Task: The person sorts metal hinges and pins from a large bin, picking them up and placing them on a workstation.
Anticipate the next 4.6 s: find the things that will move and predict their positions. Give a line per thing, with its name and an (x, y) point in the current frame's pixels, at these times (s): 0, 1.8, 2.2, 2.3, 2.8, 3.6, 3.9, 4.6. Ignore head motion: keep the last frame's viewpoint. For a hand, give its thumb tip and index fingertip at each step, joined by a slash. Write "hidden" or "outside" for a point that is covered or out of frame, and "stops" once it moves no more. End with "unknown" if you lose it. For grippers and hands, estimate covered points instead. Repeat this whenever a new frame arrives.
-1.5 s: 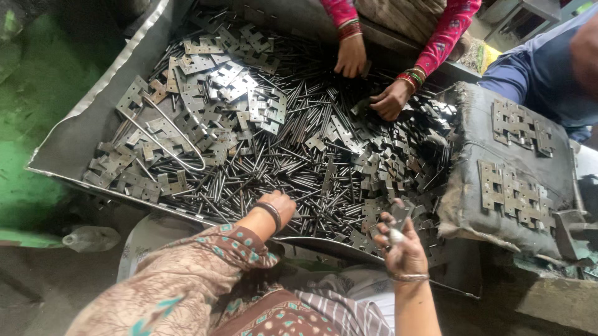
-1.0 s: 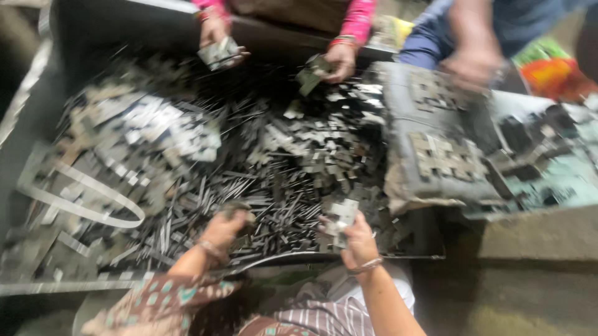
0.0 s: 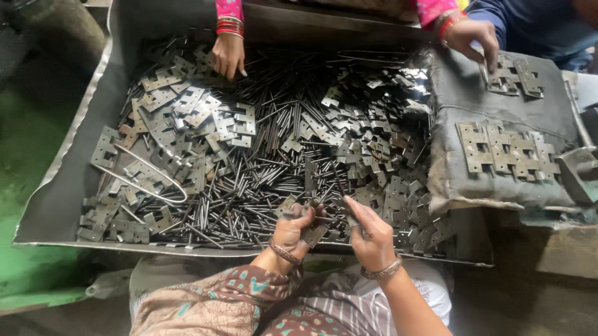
U-shaped metal wire rake: (142, 175) (142, 175) (142, 175) (155, 175) (170, 205) (307, 145) (305, 101) (130, 178)
left hand: (313, 211)/(314, 206) (254, 203)/(241, 186) (226, 198)/(196, 178) (221, 195)/(205, 181) (256, 183)/(242, 184) (337, 212)/(352, 198) (234, 186)/(224, 174) (132, 223)/(97, 213)

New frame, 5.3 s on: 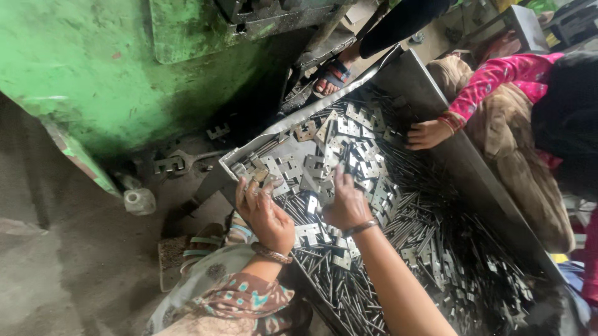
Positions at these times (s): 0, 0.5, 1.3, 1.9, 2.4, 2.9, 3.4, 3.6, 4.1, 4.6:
U-shaped metal wire rake: (332, 166) (291, 186) (382, 306) (476, 310) (390, 171) (435, 226) (432, 263) (429, 253) (411, 219) (454, 281)
left hand: (268, 198)/(273, 181) (268, 195)/(279, 181) (260, 188)/(271, 172) (259, 188)/(271, 173) (266, 179)/(267, 168) (262, 172)/(268, 160) (263, 174)/(272, 160) (263, 176)/(271, 165) (265, 177)/(273, 167) (258, 179)/(271, 162)
right hand: (329, 210)/(344, 167) (295, 217)/(303, 176) outside/(410, 293) outside/(439, 326) (294, 194)/(310, 153) (367, 256)/(346, 214) (423, 316)/(429, 269) (399, 307)/(399, 256) (381, 246)/(360, 208) (416, 303)/(410, 255)

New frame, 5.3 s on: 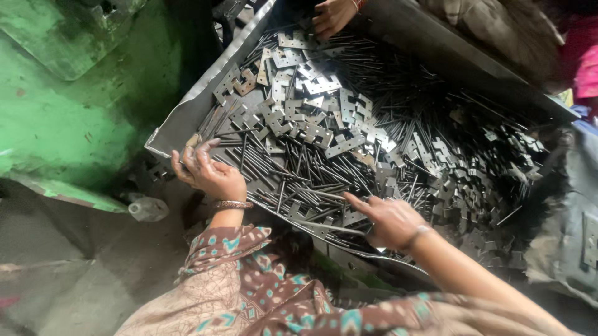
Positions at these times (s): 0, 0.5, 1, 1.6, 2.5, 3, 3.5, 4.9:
U-shaped metal wire rake: (327, 213) (348, 205) (423, 210) (410, 250) (522, 220) (486, 251) (515, 222) (456, 278)
left hand: (211, 161)/(214, 143) (210, 167)/(215, 147) (210, 161)/(214, 142) (193, 165)/(196, 148) (211, 157)/(213, 159) (225, 160)/(225, 160) (247, 154)/(255, 162) (215, 156)/(227, 152)
right hand: (380, 232)/(349, 192) (401, 216)/(368, 186) (470, 250)/(458, 203) (445, 306)/(454, 258) (490, 239)/(523, 243) (462, 281)/(496, 272) (490, 241)/(522, 241) (464, 321)/(475, 296)

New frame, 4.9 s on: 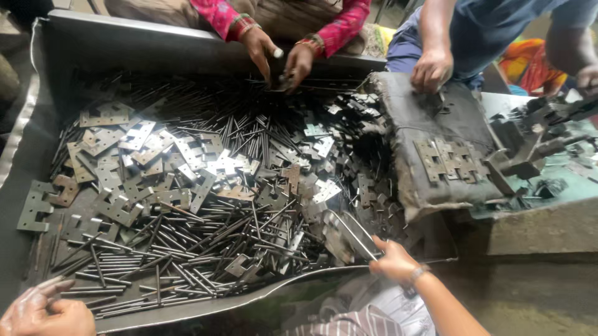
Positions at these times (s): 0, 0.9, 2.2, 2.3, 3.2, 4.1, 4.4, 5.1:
U-shaped metal wire rake: (355, 235) (386, 179) (316, 214) (324, 223) (161, 274) (136, 291) (133, 276) (78, 290)
left hand: (55, 282)/(73, 266) (51, 295)/(60, 279) (52, 299)/(69, 283) (46, 304)/(64, 286) (205, 254)/(205, 243) (226, 234)/(229, 230) (223, 224)/(225, 221) (206, 238)/(207, 230)
right hand: (374, 267)/(375, 238) (377, 202)/(394, 197) (332, 249)/(334, 232) (339, 257)/(342, 228) (218, 272)/(202, 213) (259, 268)/(235, 213) (433, 220)/(421, 187) (581, 313)/outside

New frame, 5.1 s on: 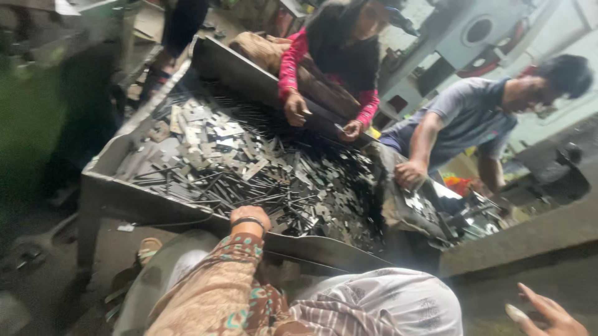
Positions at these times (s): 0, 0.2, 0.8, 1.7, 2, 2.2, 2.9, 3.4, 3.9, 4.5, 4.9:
steel hinge leaf: hidden hidden hidden hidden hidden hidden (322, 191) (298, 211) (341, 198) (425, 210) (423, 205)
shiny notched hinge leaf: hidden hidden hidden hidden hidden hidden (345, 228) (346, 231) (335, 207) hidden hidden
left hand: (260, 220)/(257, 218) (254, 222)/(250, 221) (264, 235)/(252, 226) (271, 242)/(279, 232) (281, 232)/(277, 228) (295, 222)/(294, 218) (307, 169)/(313, 167) (284, 222)/(290, 208) (325, 192)/(340, 200) (315, 221)/(320, 214) (319, 205)/(330, 199)
right hand: (508, 310)/(519, 280) (484, 312)/(493, 290) (415, 281)/(408, 264) (357, 238)/(355, 232) (342, 249)/(342, 243) (347, 233)/(346, 231) (349, 222)/(343, 219) (349, 229)/(342, 222) (340, 224)/(342, 200) (424, 222)/(427, 206) (335, 259)/(331, 241)

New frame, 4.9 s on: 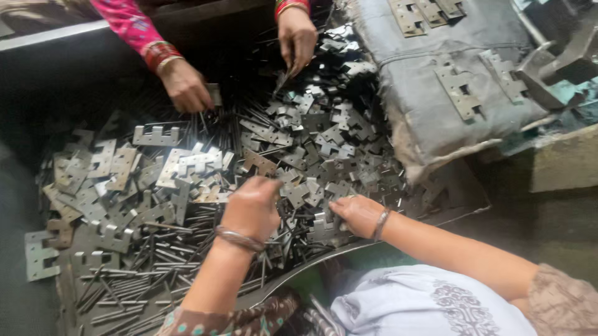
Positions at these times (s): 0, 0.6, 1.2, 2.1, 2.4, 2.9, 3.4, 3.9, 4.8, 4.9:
rusty hinge leaf: hidden hidden (250, 212) (345, 151) (469, 62) (491, 86) stops
grey hinge leaf: hidden hidden hidden hidden hidden hidden (198, 182) (274, 204) (293, 189) (301, 195)
grey hinge leaf: hidden hidden hidden hidden hidden hidden (332, 203) (359, 177) (304, 201) (310, 203)
left hand: (268, 201)/(280, 182) (252, 204)/(254, 186) (257, 193)/(259, 184) (284, 227)/(269, 198) (270, 229)/(261, 194) (271, 202)/(272, 190) (212, 194)/(195, 175) (267, 208)/(269, 197) (279, 179)/(309, 180) (287, 179)/(315, 177)
right hand: (343, 227)/(330, 203) (349, 196)/(341, 188) (368, 188)/(365, 175) (365, 174)/(354, 152) (479, 101)/(486, 64) (373, 163)/(357, 153) (333, 208)/(327, 191) (355, 160)/(338, 159) (312, 216)/(302, 181) (314, 220)/(303, 183)

